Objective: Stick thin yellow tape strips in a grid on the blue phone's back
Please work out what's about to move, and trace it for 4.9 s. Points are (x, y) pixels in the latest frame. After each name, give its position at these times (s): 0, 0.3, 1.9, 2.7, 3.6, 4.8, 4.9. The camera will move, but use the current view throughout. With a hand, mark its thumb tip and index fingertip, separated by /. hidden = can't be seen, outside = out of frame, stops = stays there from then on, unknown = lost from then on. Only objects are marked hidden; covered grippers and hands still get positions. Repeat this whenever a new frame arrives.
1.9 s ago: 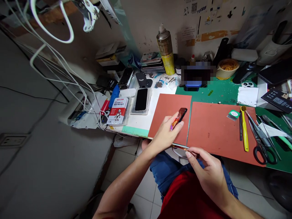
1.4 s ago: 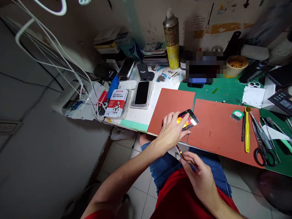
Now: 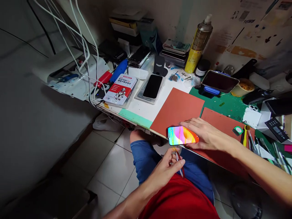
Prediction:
blue phone with yellow tape stripes: (183, 136) (182, 137) (187, 136) (187, 136) (187, 136) (188, 138) (189, 138)
thin tape roll: (179, 164) (179, 163) (174, 155) (174, 171) (236, 157) (233, 143) (233, 143)
black-handled scissors: (251, 145) (251, 145) (205, 164) (256, 190) (246, 159) stops
left hand: (186, 158)/(183, 151) (181, 157)/(179, 151) (178, 155)/(180, 150) (179, 175)/(181, 164) (230, 170)/(214, 135) (162, 145)/(164, 135) (162, 144)/(164, 133)
right hand: (190, 140)/(179, 124) (191, 148)/(188, 130) (206, 176)/(199, 164) (249, 189)/(243, 175) (236, 172)/(229, 167) (194, 146)/(186, 129) (195, 147)/(188, 129)

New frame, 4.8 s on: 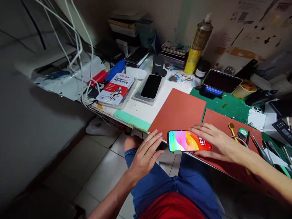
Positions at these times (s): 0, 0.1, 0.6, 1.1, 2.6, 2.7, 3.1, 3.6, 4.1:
blue phone with yellow tape stripes: (189, 141) (191, 141) (191, 162) (194, 173) (181, 150) (182, 138) (189, 124) (191, 119) (184, 116)
left hand: (160, 150)/(163, 138) (161, 149)/(163, 135) (184, 147)/(189, 144) (192, 156)/(194, 150) (182, 155)/(179, 139) (181, 154)/(180, 135) (183, 118)/(188, 111) (180, 113)/(195, 111) (175, 111)/(196, 114)
right hand: (197, 150)/(188, 130) (198, 151)/(190, 131) (214, 163)/(193, 160) (206, 148)/(202, 158) (211, 150)/(203, 142) (206, 148)/(200, 138) (211, 148)/(201, 142) (196, 138)/(186, 143) (192, 135)/(181, 143)

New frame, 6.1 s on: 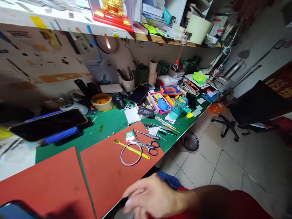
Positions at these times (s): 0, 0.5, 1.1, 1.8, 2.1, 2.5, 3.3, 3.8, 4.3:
small white wiping cloth: (154, 130) (154, 130) (148, 138) (64, 101) (66, 104) (66, 104) (83, 209) outside (64, 217)
right hand: outside/(109, 210) (156, 129)/(156, 128) (146, 133)/(146, 130) (60, 100)/(59, 101) (60, 107)/(63, 104) (65, 109)/(71, 108) (66, 217)/(74, 207) outside outside

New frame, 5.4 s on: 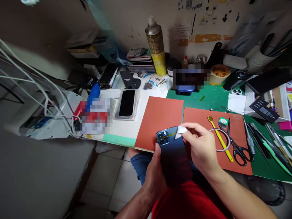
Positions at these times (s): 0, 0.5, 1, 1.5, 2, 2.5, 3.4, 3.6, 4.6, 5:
blue phone with yellow tape stripes: (174, 156) (177, 163) (178, 174) (180, 176) (166, 147) (163, 148) (162, 149) (165, 150) stops
small white wiping cloth: (181, 131) (186, 136) (175, 142) (185, 141) (192, 138) (189, 146) (189, 155) (186, 154) (190, 153) (184, 149)
left hand: (161, 140)/(170, 132) (164, 143)/(186, 150) (171, 148)/(191, 166) (164, 142)/(188, 149) (147, 146)/(145, 132) (155, 143)/(151, 131) (156, 143)/(146, 133) (158, 142)/(151, 132) (157, 141)/(148, 132) (159, 142)/(152, 131)
right hand: (181, 136)/(181, 133) (182, 130)/(182, 130) (177, 141)/(176, 142) (180, 140)/(181, 141) (190, 137)/(190, 133) (192, 142)/(189, 140) (195, 148)/(191, 149) (190, 151)/(184, 153) (194, 151)/(192, 152) (190, 147)/(187, 148)

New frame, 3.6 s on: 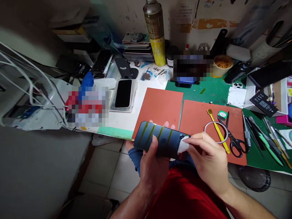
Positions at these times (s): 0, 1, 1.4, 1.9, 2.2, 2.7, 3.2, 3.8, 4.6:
blue phone with yellow tape stripes: (162, 141) (162, 140) (162, 141) (161, 140) (161, 140) (161, 141) (162, 142) (164, 145) (171, 156)
small white wiping cloth: (183, 145) (187, 144) (182, 140) (191, 142) (190, 142) (196, 140) (190, 140) (179, 147) (174, 130)
left hand: (155, 133)/(147, 123) (154, 132)/(145, 123) (156, 133)/(149, 123) (153, 132)/(147, 122) (154, 132)/(146, 123) (154, 132)/(146, 122) (153, 133)/(154, 124) (165, 134)/(168, 136) (171, 142)/(173, 138)
right hand: (188, 142)/(181, 144) (192, 142)/(189, 143) (188, 138)/(184, 139) (193, 139)/(191, 140) (192, 141)/(191, 139) (196, 138)/(197, 135) (192, 139)/(193, 138) (179, 145)/(181, 142) (176, 135)/(179, 133)

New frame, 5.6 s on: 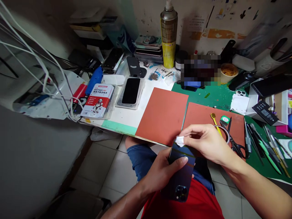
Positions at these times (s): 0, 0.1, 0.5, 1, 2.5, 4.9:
blue phone with yellow tape stripes: (179, 170) (177, 171) (176, 172) (177, 174) (171, 165) hidden
small white wiping cloth: (180, 141) (178, 141) (188, 147) (177, 143) (188, 143) (176, 148)
left hand: (188, 156)/(189, 160) (187, 157)/(188, 161) (187, 160)/(186, 164) (186, 162)/(185, 163) (180, 152)/(179, 155) unknown
right hand: (180, 140)/(181, 141) (179, 141)/(180, 142) (181, 143)/(182, 144) (180, 146)/(182, 144) (186, 143)/(187, 139) (176, 145)/(179, 141)

